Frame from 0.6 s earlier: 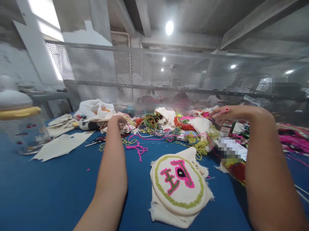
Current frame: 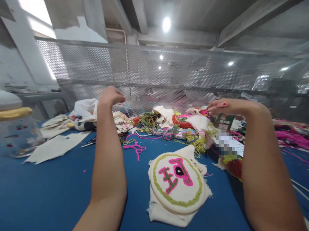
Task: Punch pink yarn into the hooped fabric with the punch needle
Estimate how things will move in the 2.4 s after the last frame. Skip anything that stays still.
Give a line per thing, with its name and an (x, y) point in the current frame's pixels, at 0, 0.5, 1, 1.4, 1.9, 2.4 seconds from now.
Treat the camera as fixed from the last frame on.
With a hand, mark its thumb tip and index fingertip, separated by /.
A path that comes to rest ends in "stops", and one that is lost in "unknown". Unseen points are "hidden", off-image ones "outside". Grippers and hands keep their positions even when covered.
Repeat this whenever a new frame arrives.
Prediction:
pink punch needle: (221, 105) (200, 90) (230, 85) (212, 106) (211, 102) (218, 88)
light pink yarn strand: (133, 117) (178, 101) (146, 75) (139, 95) (195, 113) (190, 100)
left hand: (129, 98)/(127, 98) (188, 79)/(194, 79) (75, 61)/(64, 49) (65, 79)/(51, 68) (136, 81)/(136, 78) (173, 102)/(173, 108)
right hand: (208, 111)/(207, 112) (176, 93)/(178, 87) (205, 89)/(213, 87) (202, 109)/(207, 107) (197, 109)/(203, 105) (202, 92)/(209, 88)

